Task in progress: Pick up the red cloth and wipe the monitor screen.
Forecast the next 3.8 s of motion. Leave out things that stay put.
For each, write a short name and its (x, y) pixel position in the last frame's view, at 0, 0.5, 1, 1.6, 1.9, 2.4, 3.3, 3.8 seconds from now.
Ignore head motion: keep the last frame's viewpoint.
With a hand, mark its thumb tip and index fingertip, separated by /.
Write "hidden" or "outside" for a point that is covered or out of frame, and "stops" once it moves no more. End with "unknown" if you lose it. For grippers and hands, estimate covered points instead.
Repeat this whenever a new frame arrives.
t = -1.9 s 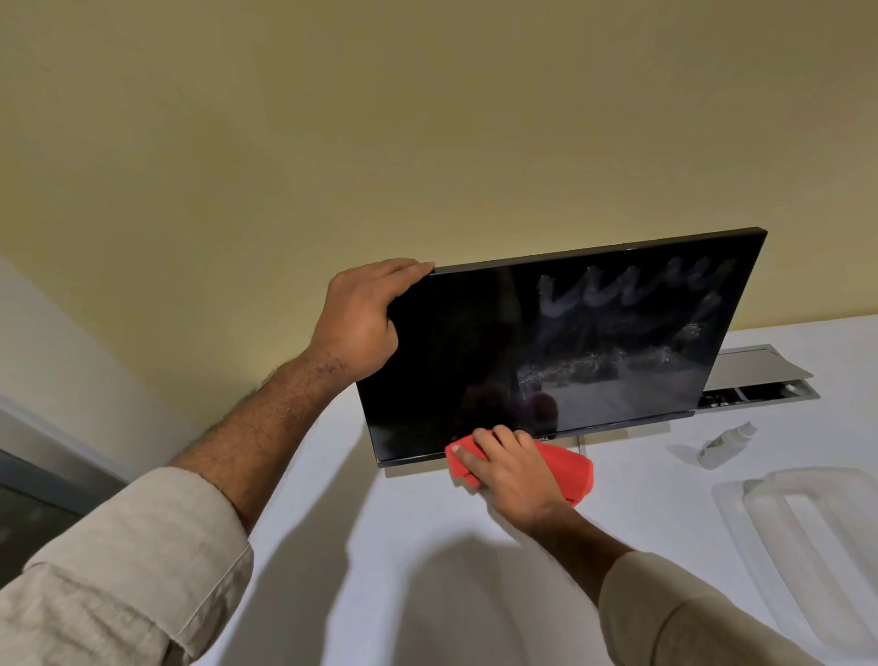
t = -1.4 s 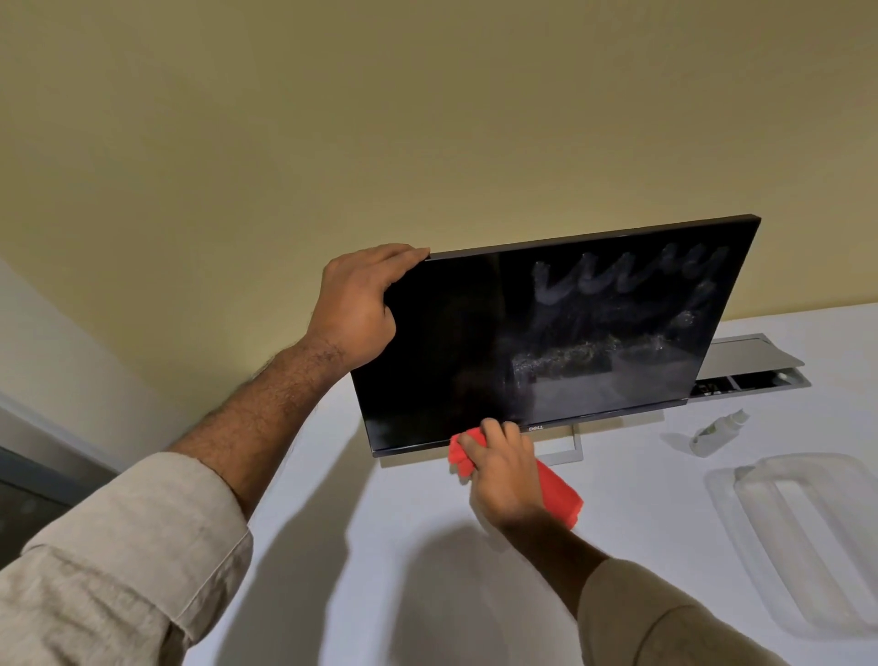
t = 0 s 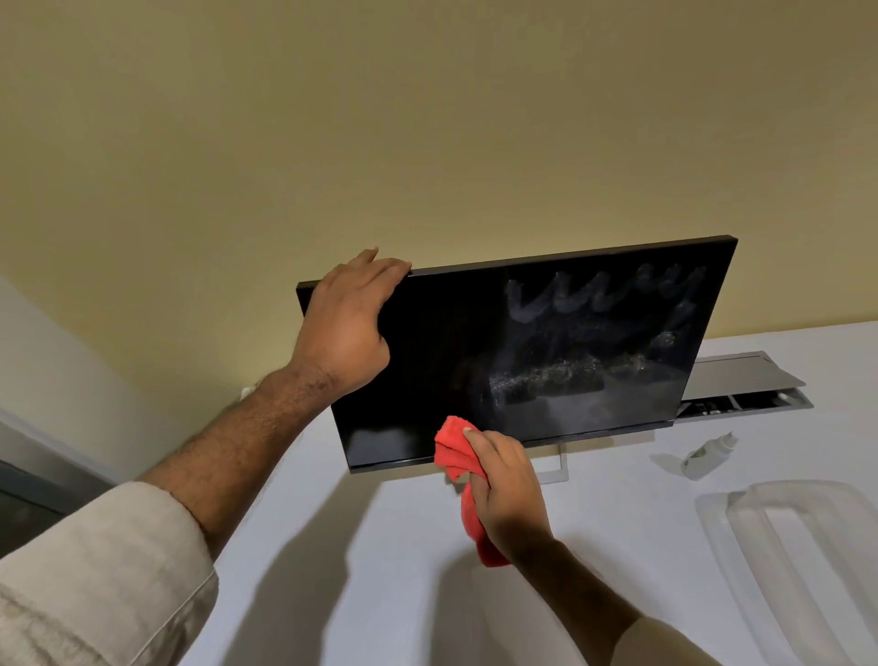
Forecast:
red cloth: (466, 481) (532, 349) (533, 410) (518, 374) (523, 436) (496, 432) (535, 477) (585, 477)
left hand: (366, 331)/(402, 262) (414, 327)/(446, 260) (403, 323)/(448, 261) stops
right hand: (476, 464)/(465, 430) (542, 336)/(535, 290) (505, 421)/(474, 389) (495, 371)/(467, 339) (501, 454)/(464, 419) (460, 452)/(430, 419) (503, 490)/(480, 457) (554, 492)/(530, 454)

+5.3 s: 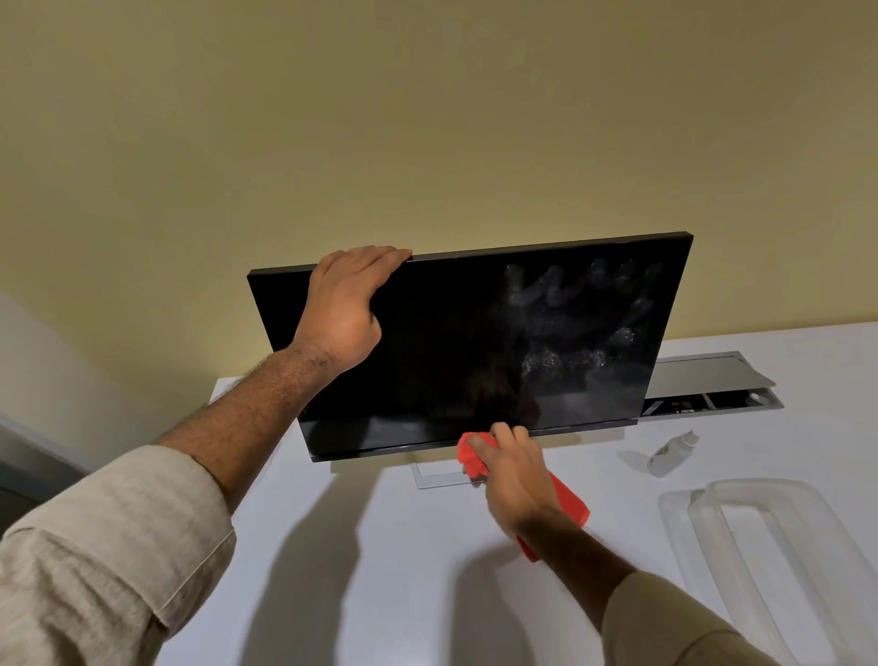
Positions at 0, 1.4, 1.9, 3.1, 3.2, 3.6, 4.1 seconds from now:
red cloth: (524, 490) (534, 330) (549, 309) (549, 429) (560, 404) (524, 362) (527, 429)
left hand: (356, 311)/(402, 251) (426, 302)/(467, 244) (428, 300)/(467, 242) (418, 301)/(466, 241) stops
right hand: (487, 464)/(470, 430) (567, 299)/(566, 262) (509, 281)/(543, 250) (511, 458)/(481, 416) (525, 416)/(494, 375) (491, 359)/(467, 315) (496, 439)/(462, 403)

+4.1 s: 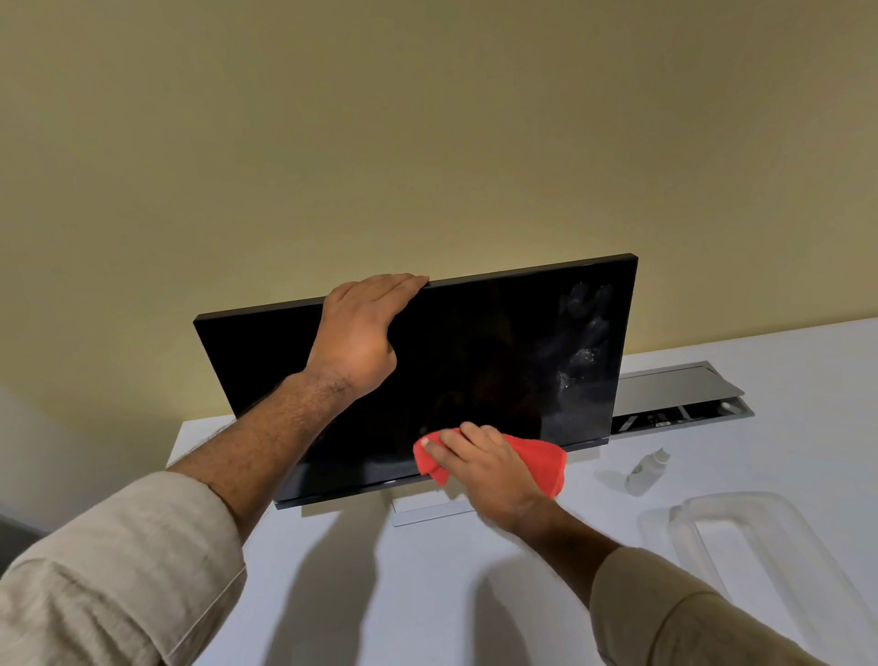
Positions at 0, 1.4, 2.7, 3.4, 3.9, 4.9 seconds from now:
red cloth: (497, 460) (567, 498) (514, 408) (541, 347) (591, 339) (584, 432)
left hand: (374, 337)/(419, 276) (372, 340)/(418, 275) (393, 334)/(428, 274) (447, 338)/(487, 270) (440, 340)/(488, 268) (436, 337)/(489, 265)
right hand: (465, 472)/(429, 437) (530, 492)/(510, 467) (522, 366)/(531, 328) (514, 330)/(528, 284) (547, 299)/(582, 272) (556, 430)/(523, 396)

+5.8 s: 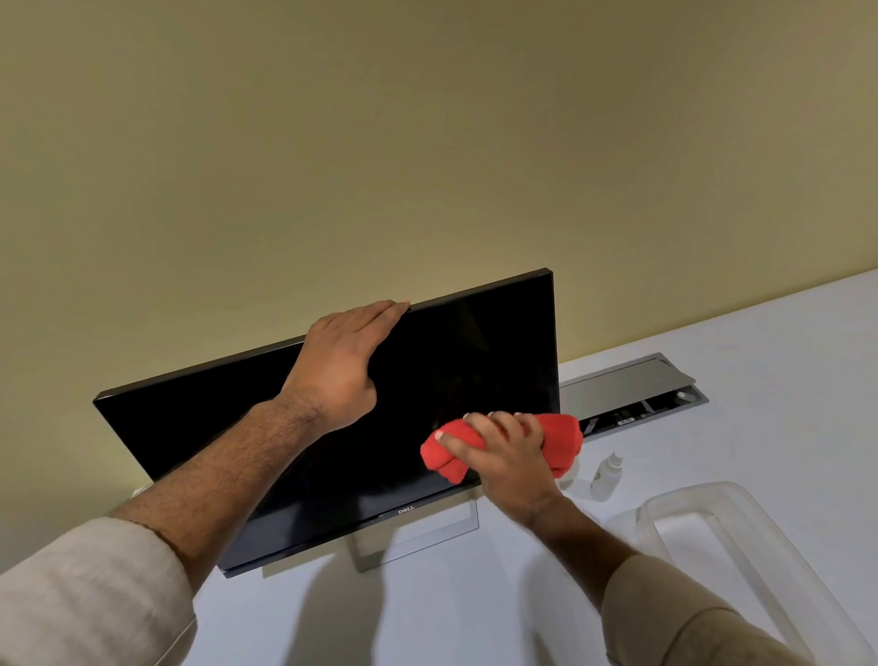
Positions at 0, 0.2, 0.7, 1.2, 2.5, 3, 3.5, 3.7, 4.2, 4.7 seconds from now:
red cloth: (502, 444) (541, 377) (515, 482) (549, 356) (475, 495) (498, 496) (501, 484) (499, 480) (480, 494) (449, 431)
right hand: (485, 455)/(446, 428) (522, 372)/(523, 322) (490, 486)/(482, 447) (555, 361)/(563, 316) (506, 468)/(506, 471) (523, 467)/(523, 464) (514, 465)/(511, 456) (503, 483)/(484, 446) (446, 534)/(424, 490) (425, 429)/(397, 403)

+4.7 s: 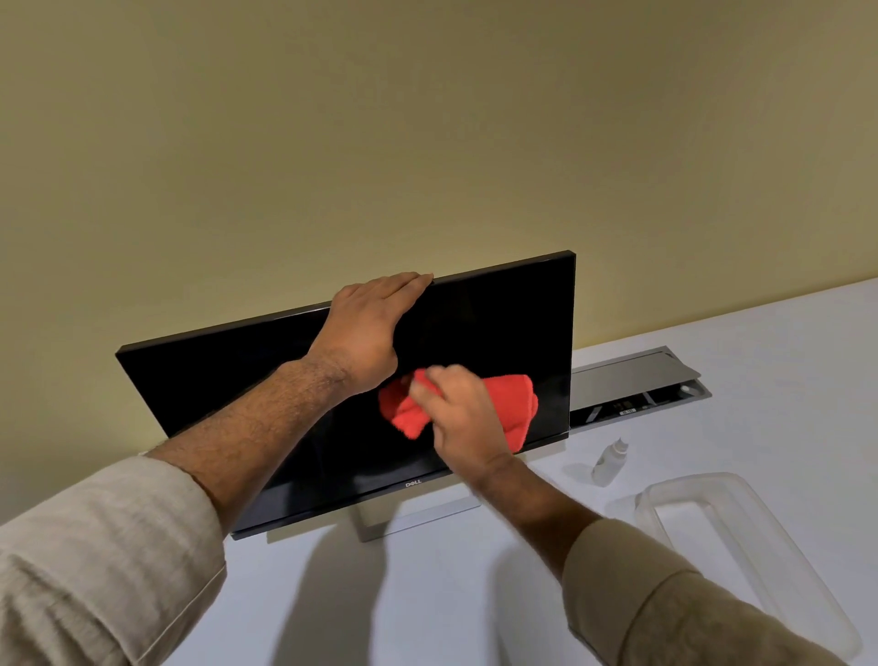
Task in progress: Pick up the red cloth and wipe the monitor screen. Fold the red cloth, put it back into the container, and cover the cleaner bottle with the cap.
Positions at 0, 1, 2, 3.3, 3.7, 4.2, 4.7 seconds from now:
red cloth: (464, 408) (480, 550) (411, 624) (665, 607) (805, 603) (770, 588) (727, 578)
left hand: (382, 338)/(426, 266) (459, 544)/(444, 480) (387, 594)/(358, 555) (648, 651)/(586, 519) (791, 643)/(703, 526) (770, 611)/(711, 526) (610, 593)/(564, 557)
right hand: (439, 404)/(413, 377) (474, 474)/(479, 466) (434, 596)/(435, 558) (685, 627)/(634, 522) (838, 630)/(764, 538) (789, 623)/(729, 542) (755, 647)/(706, 534)

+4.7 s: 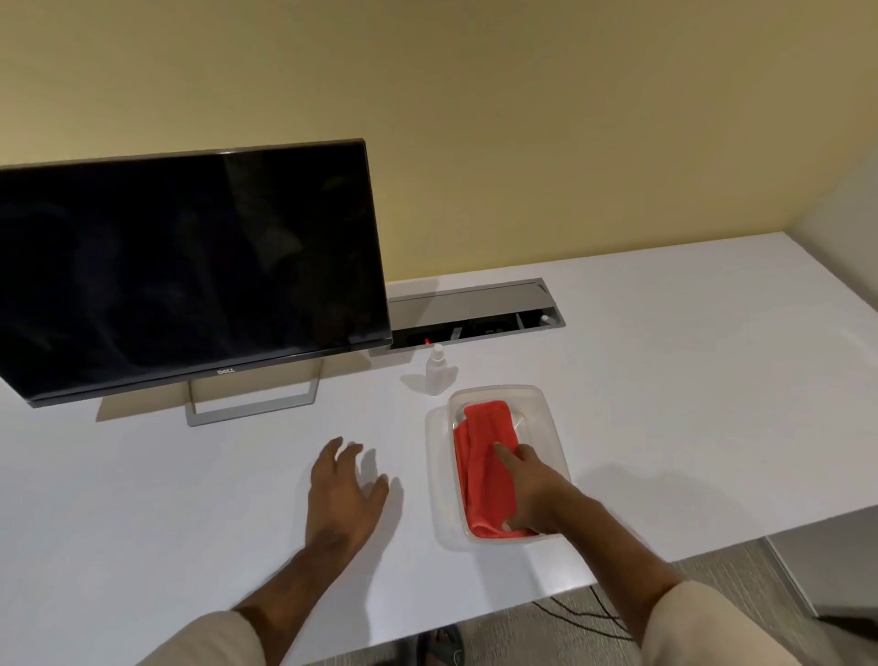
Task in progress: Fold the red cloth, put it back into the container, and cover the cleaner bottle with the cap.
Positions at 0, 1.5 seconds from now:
left hand: (387, 475)/(359, 445) (358, 476)/(327, 437)
right hand: (501, 524)/(497, 435) (455, 342)/(461, 352)

